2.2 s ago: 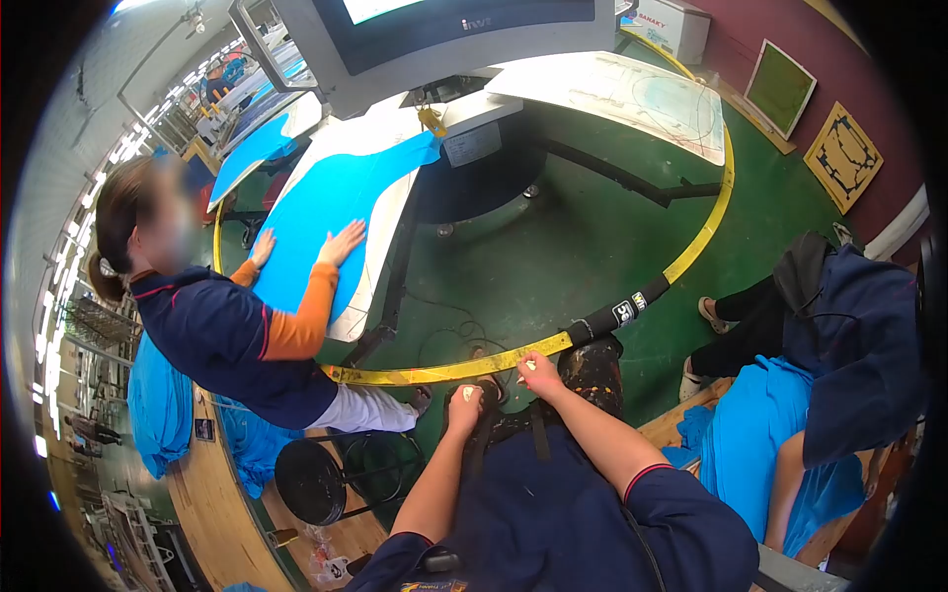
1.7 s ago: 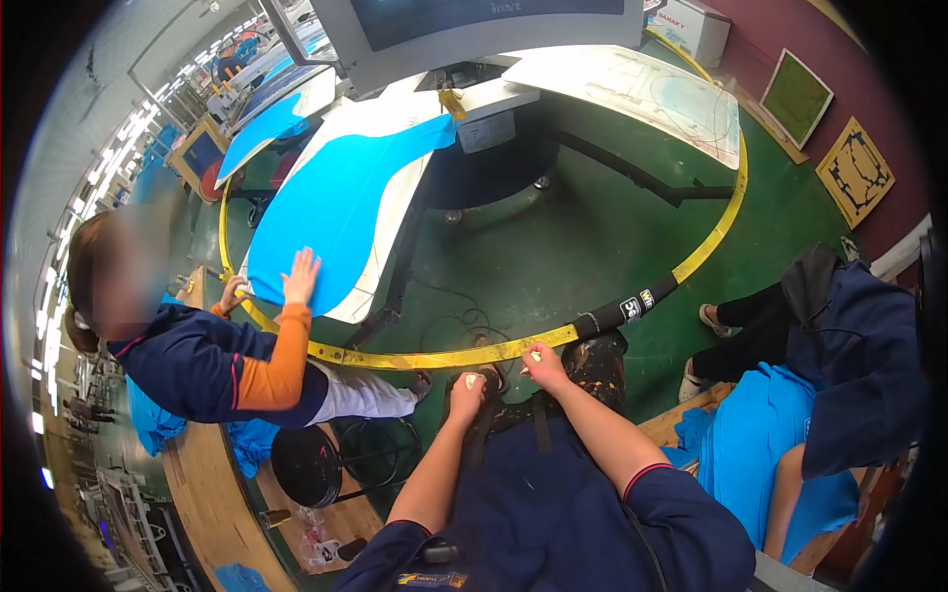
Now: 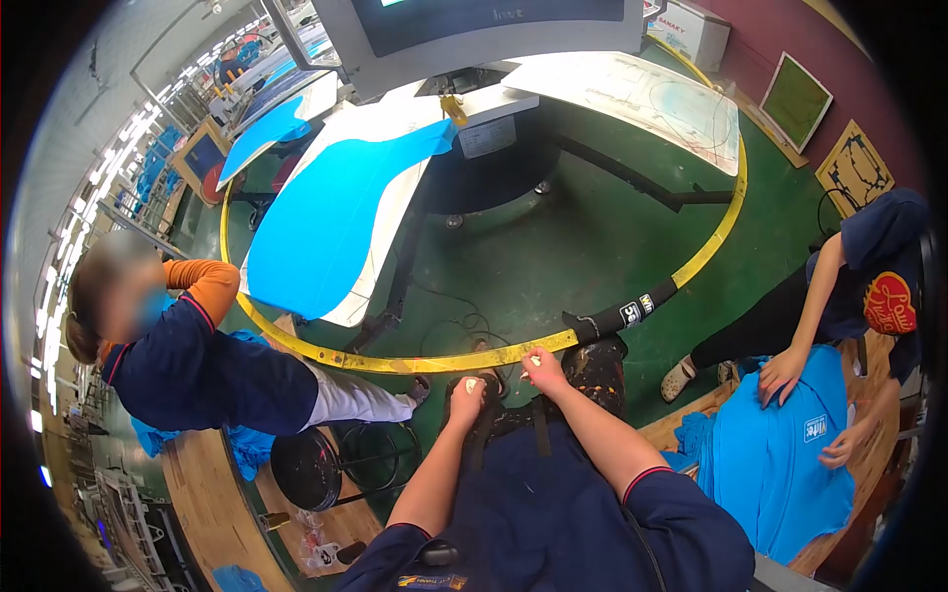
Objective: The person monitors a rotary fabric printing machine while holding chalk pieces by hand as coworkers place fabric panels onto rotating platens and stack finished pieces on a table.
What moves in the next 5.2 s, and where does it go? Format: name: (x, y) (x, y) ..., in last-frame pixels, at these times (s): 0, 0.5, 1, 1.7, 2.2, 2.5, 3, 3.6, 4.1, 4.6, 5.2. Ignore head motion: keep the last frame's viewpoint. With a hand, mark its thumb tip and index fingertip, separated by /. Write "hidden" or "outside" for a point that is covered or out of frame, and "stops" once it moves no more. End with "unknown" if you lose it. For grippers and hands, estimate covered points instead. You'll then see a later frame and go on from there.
small white chalk piece: (471, 385) (471, 386) (474, 385) (483, 387) (457, 384) (430, 391) (429, 465) (434, 431) (440, 395) (429, 455) (467, 407)
left hand: (483, 381)/(484, 383) (483, 381)/(483, 383) (487, 381)/(486, 384) (496, 387)/(490, 385) (472, 376)/(469, 379) (439, 375)/(439, 382) (438, 459)/(439, 461) (444, 477)/(444, 475) (453, 390)/(449, 390) (444, 458)/(437, 461) (480, 407)/(471, 405)

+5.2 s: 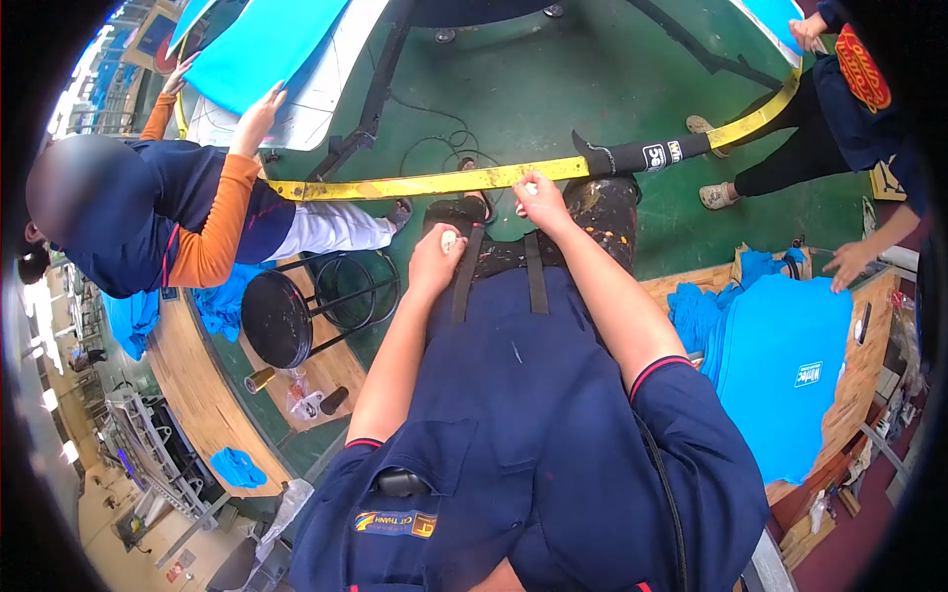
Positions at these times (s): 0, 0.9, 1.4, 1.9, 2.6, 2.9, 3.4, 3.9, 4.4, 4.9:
small white chalk piece: (447, 240) (444, 234) (476, 232) (472, 232) (472, 235) (479, 240) (469, 230) stops
small white chalk piece: (530, 188) (530, 187) (506, 203) (491, 216) (489, 217) (490, 215) (506, 215) (499, 212) (502, 212) (501, 220)
left hand: (463, 240)/(453, 236) (456, 231)/(452, 230) (491, 236)/(483, 227) stops
right hand: (512, 185)/(518, 188) (515, 184)/(518, 187) (505, 187)/(503, 190) (486, 223)/(483, 215) (480, 216)/(488, 221) (481, 214)/(494, 228) (501, 199)/(494, 203) (486, 217)/(488, 217) (487, 216)/(489, 218) (492, 225)/(494, 220)

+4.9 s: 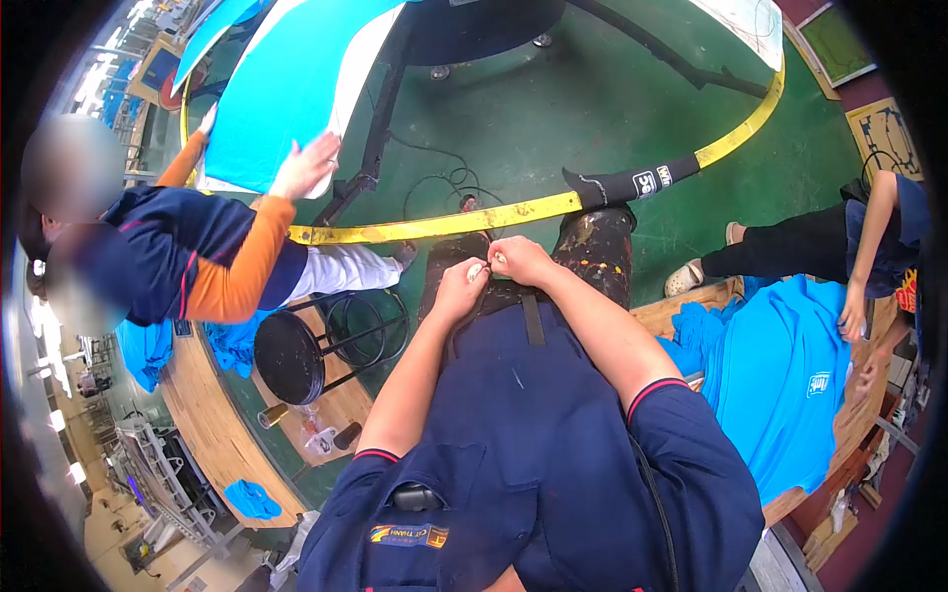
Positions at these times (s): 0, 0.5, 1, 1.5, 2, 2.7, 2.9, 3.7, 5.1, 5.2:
right hand: (491, 264)/(493, 259) (491, 267)/(491, 263) (497, 272)/(502, 268) (498, 252)/(504, 257) (501, 246)/(502, 252) (489, 269)/(485, 260) (489, 271)/(487, 261) (493, 274)/(490, 268) stops

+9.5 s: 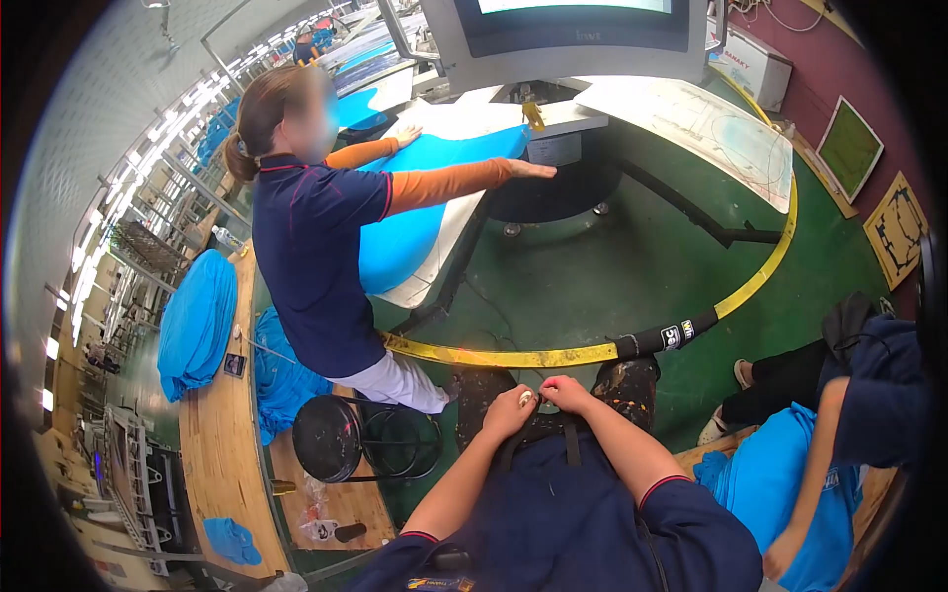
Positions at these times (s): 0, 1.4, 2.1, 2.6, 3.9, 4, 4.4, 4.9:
small white chalk piece: hidden hidden (554, 380) hidden (602, 389) stops
left hand: (536, 399)/(530, 395) (538, 398)/(533, 394) (533, 391)/(525, 402) (507, 440)/(508, 427) (511, 465)/(524, 452) stops
right hand: (540, 391)/(541, 394) (541, 391)/(542, 392) (550, 369)/(549, 374) (583, 396)/(582, 383) (592, 395)/(592, 393) stops

